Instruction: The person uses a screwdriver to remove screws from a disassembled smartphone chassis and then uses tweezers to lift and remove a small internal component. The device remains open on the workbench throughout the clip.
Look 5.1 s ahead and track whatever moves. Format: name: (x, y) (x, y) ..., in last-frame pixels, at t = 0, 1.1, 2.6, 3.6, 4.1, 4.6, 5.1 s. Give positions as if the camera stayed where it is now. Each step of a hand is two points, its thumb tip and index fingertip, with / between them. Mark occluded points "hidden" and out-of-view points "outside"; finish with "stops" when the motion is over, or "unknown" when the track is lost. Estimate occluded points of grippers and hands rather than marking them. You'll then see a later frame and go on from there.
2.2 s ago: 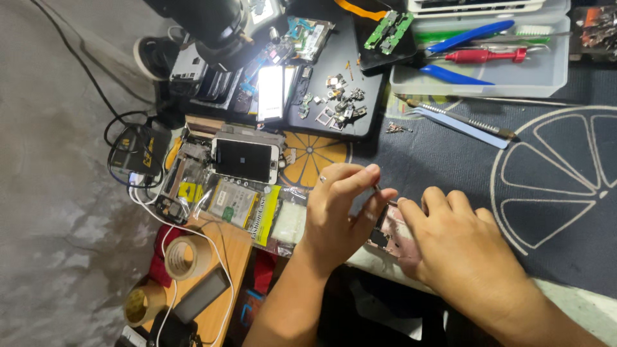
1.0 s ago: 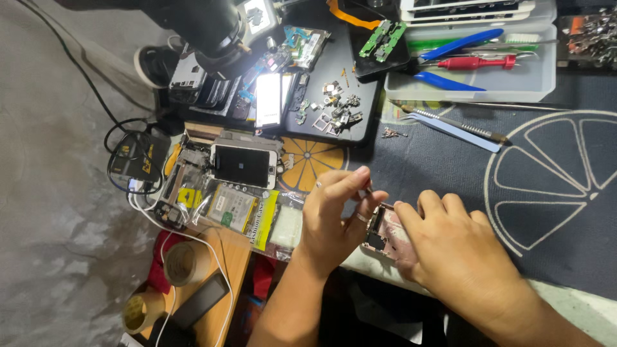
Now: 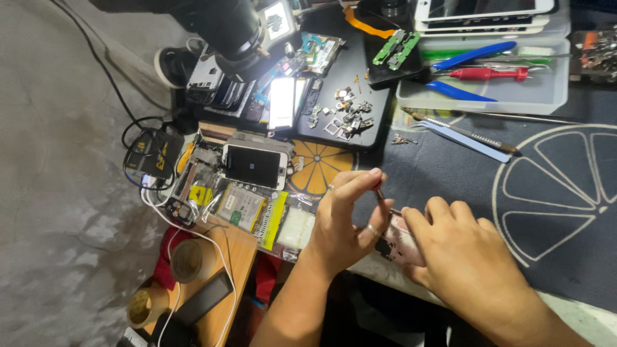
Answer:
silver precision screwdriver with red cap: (379, 196) (351, 193) (346, 206) (367, 211) hidden hidden hidden
left hand: (385, 201)/(372, 175) (353, 191)/(315, 168) (358, 213)/(317, 195) (375, 216)/(360, 204) (388, 211)/(382, 188) (383, 208)/(393, 182) (385, 202)/(383, 180)
right hand: (410, 270)/(410, 217) (405, 213)/(410, 207) (383, 231)/(389, 210) (388, 230)/(394, 212) (389, 232)/(401, 218) stops

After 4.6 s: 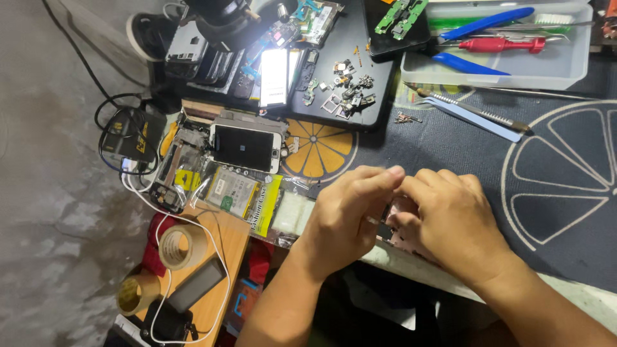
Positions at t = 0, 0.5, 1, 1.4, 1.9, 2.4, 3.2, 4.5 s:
silver precision screwdriver with red cap: hidden hidden hidden (386, 190) (351, 182) (340, 183) (338, 185) (367, 256)
left hand: (388, 194)/(402, 167) (392, 188)/(393, 166) (390, 195)/(387, 171) (378, 198)/(376, 175) (358, 184)/(320, 163) (342, 183)/(307, 163) (341, 186)/(307, 167) (376, 253)/(355, 279)
right hand: (394, 217)/(403, 200) (394, 215)/(403, 198) (397, 215)/(398, 195) (398, 213)/(399, 196) (396, 213)/(394, 197) (404, 201)/(407, 194) (399, 210)/(397, 196) (400, 208)/(400, 200)

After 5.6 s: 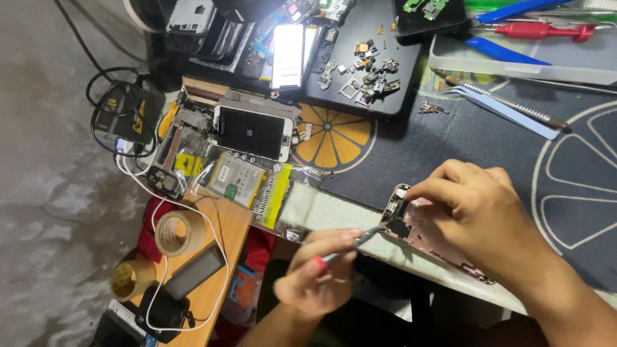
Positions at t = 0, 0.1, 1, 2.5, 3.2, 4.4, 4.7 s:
silver precision screwdriver with red cap: (351, 246) (353, 247) (348, 230) (355, 196) (363, 190) stops
pink smartphone chassis: (434, 236) (430, 236) (433, 238) (432, 240) (425, 258) (434, 252) (433, 254)
left hand: (353, 256)/(317, 258) (353, 252)/(320, 256) (344, 237)/(315, 231) (354, 202)/(310, 192) (362, 201)/(328, 178) (366, 201)/(332, 175) (361, 202)/(327, 175)
right hand: (416, 215)/(410, 200) (408, 225)/(400, 203) (404, 224)/(400, 209) (443, 281)/(447, 216) (434, 292)/(442, 220) (452, 290)/(445, 215) (454, 293)/(447, 219)

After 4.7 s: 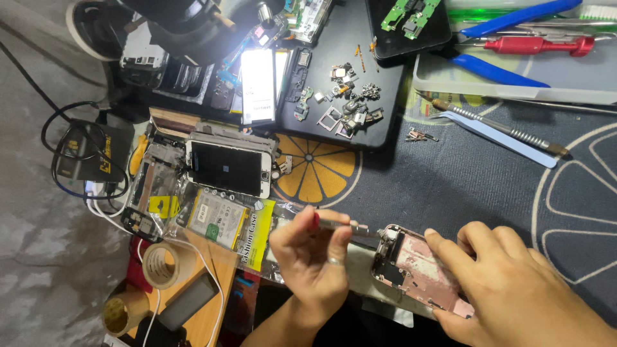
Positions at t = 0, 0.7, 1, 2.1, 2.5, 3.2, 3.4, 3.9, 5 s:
silver precision screwdriver with red cap: (342, 226) (343, 220) (340, 229) (334, 224) (333, 220) (332, 223) (323, 220) (316, 241) (315, 241)
pink smartphone chassis: (427, 273) (426, 269) (426, 268) (431, 259) (430, 268) stops
small black bar-shaped phone component: (396, 247) (396, 247) (396, 247) (396, 247) (398, 236) (410, 217) (414, 209) (358, 191) (294, 163)
left hand: (346, 235)/(307, 212) (340, 224)/(306, 201) (340, 232)/(302, 212) (329, 221)/(292, 208) (332, 219)/(297, 205) (327, 220)/(291, 204) (317, 218)/(279, 205) (314, 229)/(278, 215) (315, 235)/(279, 218)
right hand: (450, 315)/(439, 236) (444, 310)/(433, 232) (444, 308)/(431, 229) (439, 285)/(432, 210) (399, 246)/(418, 238) (424, 215)/(416, 214) (435, 212)/(423, 202) (378, 196)/(377, 181) (316, 160)/(319, 153)

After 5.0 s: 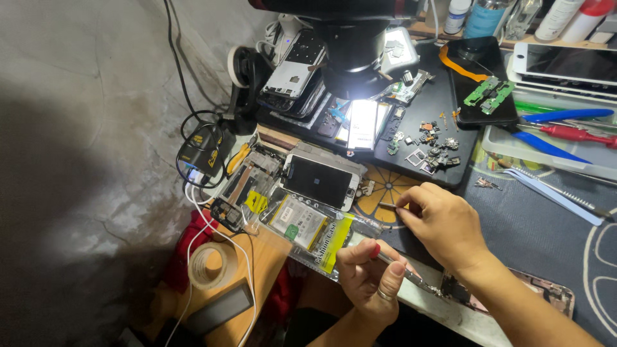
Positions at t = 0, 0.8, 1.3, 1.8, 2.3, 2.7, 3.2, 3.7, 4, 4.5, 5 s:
silver precision screwdriver with red cap: (401, 270) (364, 233) (365, 220) (373, 228) (426, 257) (428, 265) (441, 271) (439, 286) (443, 311) (419, 285) (551, 247)
pink smartphone chassis: (511, 293) (500, 300) (493, 299) (484, 288) (510, 311) (516, 314) (515, 312) (513, 310) (515, 310) (515, 316) (500, 327)
left hand: (400, 265)/(373, 244) (373, 238)/(340, 231) (374, 231)/(347, 230) (384, 239)/(353, 237) (442, 261)/(422, 245) (447, 266)/(427, 241) (462, 269)/(449, 246) (468, 287)/(456, 263) (476, 305)/(467, 300) (465, 281)/(454, 284) (606, 286)/outside
right hand: (400, 209)/(403, 205) (486, 279)/(487, 259) (475, 272)/(480, 255) (472, 320)/(478, 254) (503, 345)/(503, 280) outside/(508, 284) outside/(510, 285) outside/(509, 286) outside/(507, 286) outside/(509, 284) (476, 331)/(499, 262)

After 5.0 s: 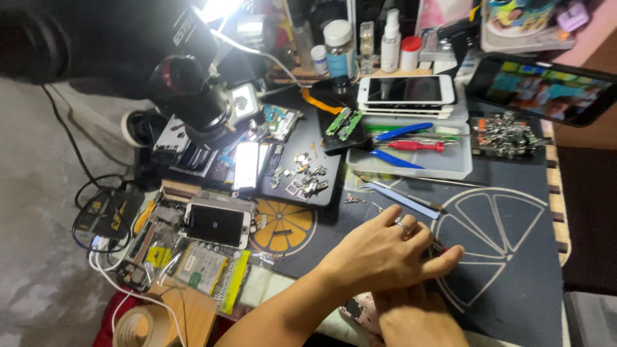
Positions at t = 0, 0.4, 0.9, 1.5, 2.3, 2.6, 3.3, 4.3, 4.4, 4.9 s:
pink smartphone chassis: (366, 313) (374, 299) (373, 297) (369, 301) (375, 305) (377, 305) (376, 301) stops
light blue curved tweezers: (402, 200) (419, 207) (417, 214) (295, 239) (304, 296) (309, 312) (319, 317) (309, 313) (311, 311) (320, 320)
left hand: (427, 257)/(466, 250) (391, 209)/(402, 198) (403, 203)/(400, 200) (307, 242)/(295, 226) (315, 303)/(302, 290) (325, 317)/(312, 304) (322, 322)/(318, 313) (325, 319)/(305, 308) (326, 318)/(307, 308) (333, 323)/(320, 316)
right hand: (373, 320)/(375, 254) (398, 344)/(386, 275) (390, 334)/(385, 270) (373, 327)/(372, 265) (381, 335)/(377, 271) (383, 337)/(377, 270) (380, 331)/(378, 267) (378, 329)/(374, 270) stops

